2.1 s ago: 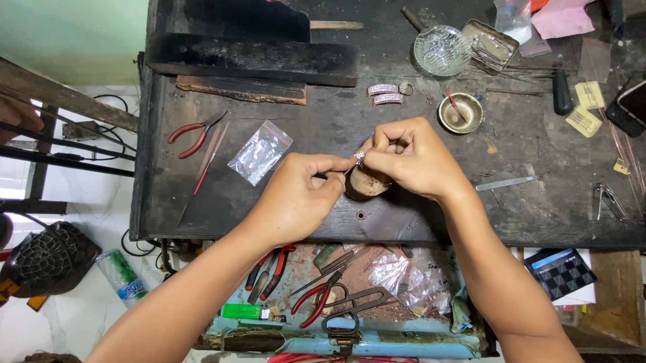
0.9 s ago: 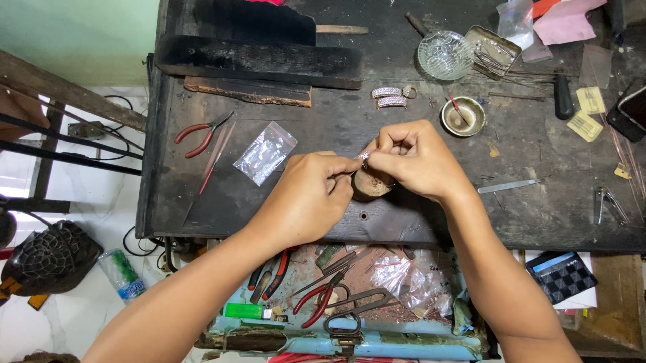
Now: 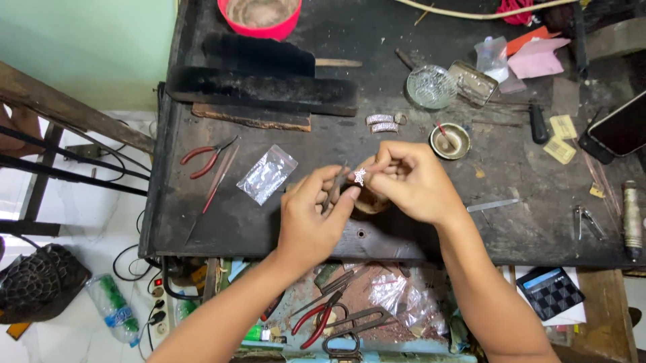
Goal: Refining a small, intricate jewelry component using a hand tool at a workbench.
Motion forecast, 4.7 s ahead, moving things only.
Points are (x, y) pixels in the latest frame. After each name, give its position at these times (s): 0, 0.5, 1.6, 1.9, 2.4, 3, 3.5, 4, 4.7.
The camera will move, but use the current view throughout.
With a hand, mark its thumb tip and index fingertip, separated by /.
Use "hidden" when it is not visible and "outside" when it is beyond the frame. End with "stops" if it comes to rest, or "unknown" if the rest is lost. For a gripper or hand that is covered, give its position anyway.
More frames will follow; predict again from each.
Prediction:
ornate openwork metal ring: (359, 175) (375, 204) (383, 214) (377, 210) (358, 178) stops
needle file with thin red handle: (334, 189) (345, 218) (362, 201) (356, 196) (339, 192) (345, 197) (348, 198) stops
left hand: (350, 189)/(345, 171) (369, 220)/(357, 201) (364, 212)/(384, 196) (362, 206)/(380, 189) (334, 201)/(343, 176) (339, 200)/(351, 185) (342, 201)/(354, 189) stops
right hand: (369, 179)/(371, 178) (392, 213)/(403, 217) (380, 232)/(388, 192) (373, 224)/(378, 198) (354, 185)/(359, 171) (368, 181)/(369, 181) (360, 180)/(366, 183) (361, 182)/(367, 185) (361, 183)/(370, 187)

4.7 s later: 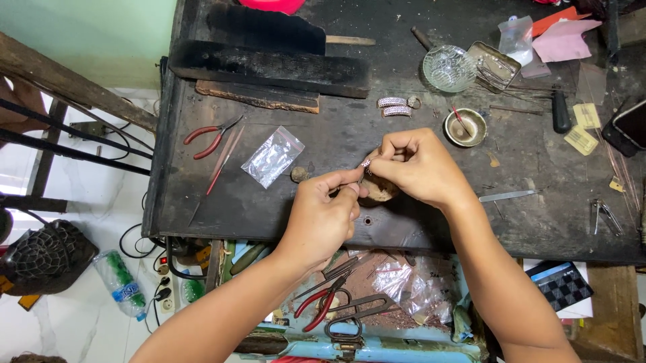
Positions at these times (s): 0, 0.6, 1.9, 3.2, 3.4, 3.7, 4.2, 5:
ornate openwork metal ring: (365, 163) (365, 162) (366, 164) (368, 166) (368, 165) (367, 166) (367, 167) (416, 208)
needle file with thin red handle: (359, 182) (359, 181) (346, 187) (347, 188) (346, 188) (347, 188) (353, 178) (383, 205)
left hand: (354, 184)/(365, 170) (354, 187)/(366, 175) (362, 187)/(369, 174) (361, 187)/(366, 174) (362, 186)/(367, 174) (362, 187)/(365, 174) (358, 179)/(361, 163) (403, 214)/(408, 198)
right hand: (370, 168)/(380, 173) (371, 168)/(383, 174) (369, 168)/(384, 175) (378, 168)/(381, 171) (379, 169)/(381, 172) (374, 168)/(380, 173) (378, 173)/(377, 166) (417, 230)/(420, 191)

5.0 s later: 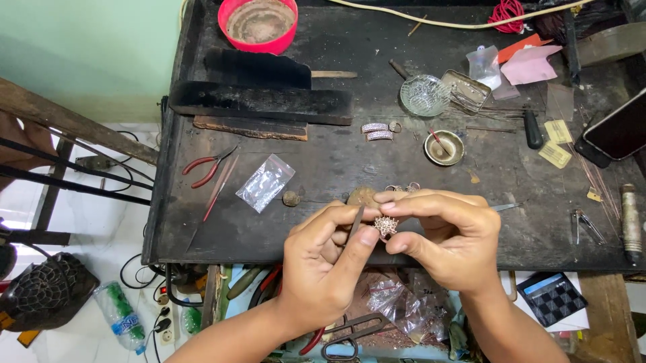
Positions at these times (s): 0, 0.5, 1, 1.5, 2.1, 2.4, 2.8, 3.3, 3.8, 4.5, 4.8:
ornate openwork metal ring: (386, 226) (388, 224) (385, 214) (359, 184) (349, 192) (350, 195) stops
needle file with thin red handle: (354, 225) (356, 218) (353, 210) (338, 189) (332, 199) (330, 203) (332, 201) (336, 199) (334, 199) hidden hidden
left hand: (371, 231)/(377, 217) (369, 227)/(376, 206) (366, 218)/(373, 206) (334, 198)/(339, 169) (329, 207)/(339, 186) (329, 207)/(343, 197) (326, 207)/(343, 201) (327, 198)/(342, 202) (326, 198)/(342, 203) (324, 195)/(339, 201) (324, 198)/(335, 205)
right hand: (386, 246)/(389, 210) (383, 238)/(394, 213) (380, 228)/(394, 209) (354, 188)/(360, 174) (339, 199)/(342, 185) (339, 203)/(347, 182) (357, 196)/(355, 189) (355, 196)/(354, 190) (358, 196)/(357, 193) (357, 198)/(359, 195) (358, 195)/(363, 192)

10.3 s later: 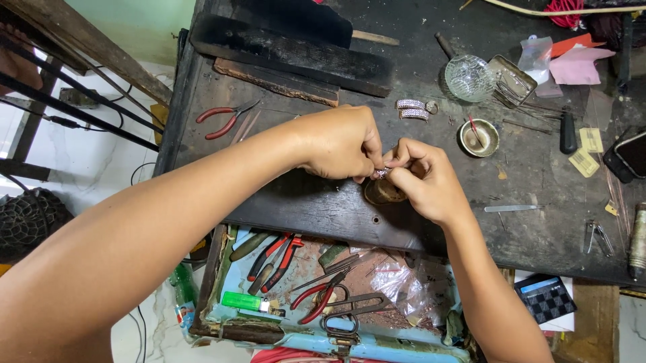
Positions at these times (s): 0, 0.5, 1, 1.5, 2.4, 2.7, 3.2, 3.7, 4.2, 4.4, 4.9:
ornate openwork metal ring: (382, 172) (382, 173) (381, 173) (428, 189) (446, 217) (444, 217) (439, 212) (427, 202) (388, 170) (388, 172) (386, 175)
needle file with thin red handle: hidden hidden hidden (389, 189) (412, 200) (412, 201) (408, 198) (393, 189) (368, 173) (366, 176) (362, 181)
left hand: (366, 170)/(376, 180) (368, 167)/(380, 176) (364, 164)/(378, 173) (418, 194)/(416, 170) (426, 208)/(427, 201) (425, 207)/(429, 200) (421, 203)/(423, 193) (408, 194)/(412, 180) (362, 181)/(373, 163) (364, 181)/(379, 165) (363, 181)/(381, 176)
right hand: (398, 171)/(401, 176) (399, 172)/(400, 176) (396, 172)/(395, 172) (431, 199)/(439, 192) (444, 236)/(467, 219) (440, 236)/(466, 220) (431, 228)/(444, 199) (416, 216)/(435, 195) (375, 173)/(393, 152) (375, 179)/(385, 164) (391, 176)/(389, 166)

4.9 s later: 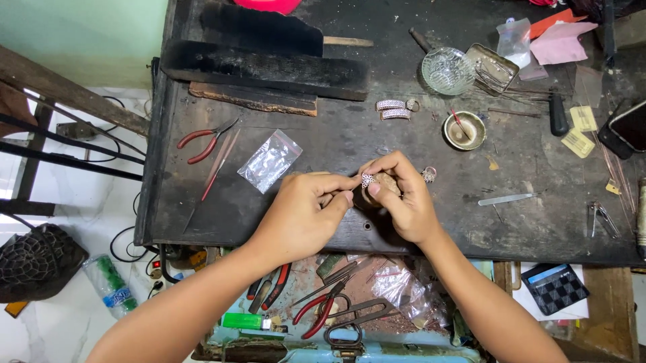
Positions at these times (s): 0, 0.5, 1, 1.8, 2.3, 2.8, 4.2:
left hand: (343, 192)/(360, 185) (340, 182)/(358, 180) (341, 181)/(357, 184) (339, 185)/(351, 195) stops

